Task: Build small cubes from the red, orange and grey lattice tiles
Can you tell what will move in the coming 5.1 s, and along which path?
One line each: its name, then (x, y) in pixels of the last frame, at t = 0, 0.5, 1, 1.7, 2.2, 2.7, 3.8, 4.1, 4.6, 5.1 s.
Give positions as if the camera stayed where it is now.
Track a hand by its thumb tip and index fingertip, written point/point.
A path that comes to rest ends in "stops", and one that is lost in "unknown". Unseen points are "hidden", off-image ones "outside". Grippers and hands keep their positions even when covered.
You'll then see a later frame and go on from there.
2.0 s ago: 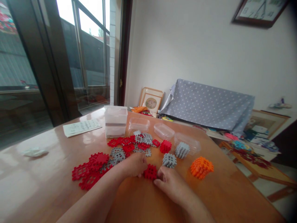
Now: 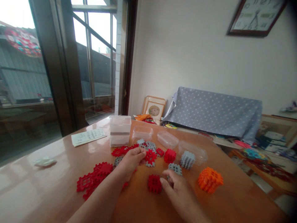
red lattice tile: (150, 157) (160, 165) (161, 170) (155, 179) stops
left hand: (147, 152)/(146, 156) (158, 165)/(156, 157) (160, 170)/(156, 166) (150, 151)/(154, 155) unknown
right hand: (163, 180)/(161, 177) (164, 175)/(166, 164) (161, 178)/(163, 166) (169, 187)/(165, 182) (166, 199)/(165, 199) (164, 193)/(164, 195) (165, 188)/(166, 194) (164, 185)/(164, 192) (164, 181)/(165, 188) (161, 183)/(162, 188)

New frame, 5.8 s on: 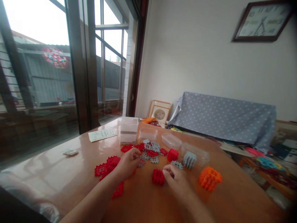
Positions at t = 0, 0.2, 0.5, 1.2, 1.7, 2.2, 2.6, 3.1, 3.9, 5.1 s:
grey lattice tile: (141, 160) (149, 164) (159, 171) (166, 169) (177, 164) (175, 164) (171, 166) (171, 166) hidden hidden
grey lattice tile: hidden hidden (129, 155) (129, 155) (129, 155) (129, 155) hidden hidden (159, 161) (175, 162)
left hand: (139, 160)/(141, 156) (148, 159)/(148, 154) (161, 163)/(159, 154) (163, 159)/(159, 155) (158, 156)/(157, 158) (149, 151)/(148, 152) (136, 160)/(135, 156) (141, 153)/(141, 150) (156, 156)/(159, 157) (154, 152)/(156, 156)
right hand: (164, 171)/(163, 175) (166, 174)/(162, 163) (166, 182)/(161, 162) (170, 175)/(169, 163) (181, 168)/(182, 159) (181, 165)/(183, 158) (172, 164)/(171, 163) (171, 164)/(169, 164) (163, 173)/(165, 158) (182, 165)/(184, 159)

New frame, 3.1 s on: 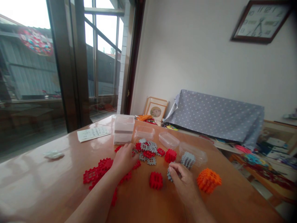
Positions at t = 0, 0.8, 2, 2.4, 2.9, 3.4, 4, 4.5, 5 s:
grey lattice tile: hidden (159, 167) (176, 167) (174, 168) (174, 168) (174, 168) (174, 168) (174, 168) hidden
grey lattice tile: hidden (124, 158) (124, 158) hidden hidden hidden hidden hidden (148, 157)
left hand: (138, 155)/(137, 152) (155, 160)/(157, 161) (152, 156)/(154, 159) unknown
right hand: (171, 168)/(169, 167) (163, 178)/(164, 161) (182, 168)/(183, 161) (185, 163)/(183, 168) (181, 165)/(179, 170) (179, 166)/(177, 171) (178, 166)/(176, 171) (177, 166)/(175, 172) (168, 171)/(167, 167)

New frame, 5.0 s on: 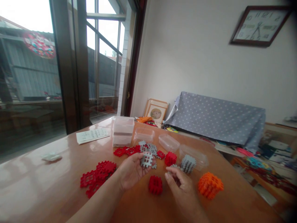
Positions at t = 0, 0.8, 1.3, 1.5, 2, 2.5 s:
grey lattice tile: (148, 160) (161, 171) (159, 187) (159, 192) (170, 175) (180, 169)
left hand: (145, 155)/(149, 153) (160, 167)/(162, 168) (159, 189)/(161, 176) (159, 194)/(163, 181) (157, 166)/(157, 168) (157, 161)/(156, 165)
right hand: (168, 175)/(166, 171) (162, 182)/(165, 170) (166, 202)/(162, 169) (165, 207)/(157, 175) (172, 186)/(172, 168) (181, 175)/(183, 165)

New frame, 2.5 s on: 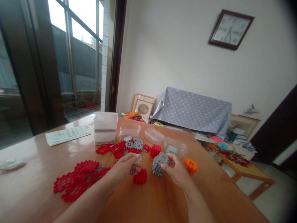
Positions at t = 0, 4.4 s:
left hand: (140, 155)/(140, 159) (155, 147)/(162, 150)

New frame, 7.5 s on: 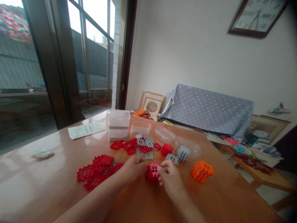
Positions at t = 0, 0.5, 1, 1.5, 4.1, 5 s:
pile of red lattice tiles: (97, 171) (97, 171) (97, 171) (97, 171) (121, 161) (131, 165)
left hand: (148, 165)/(147, 168) (147, 173)/(148, 173) (146, 173)/(144, 179) (144, 178)/(145, 181) (113, 145)/(120, 154) unknown
right hand: (159, 165)/(161, 168) (161, 170)/(161, 174) (164, 182)/(162, 187) (161, 182)/(159, 184) (109, 181)/(110, 165) (141, 169)/(137, 166)

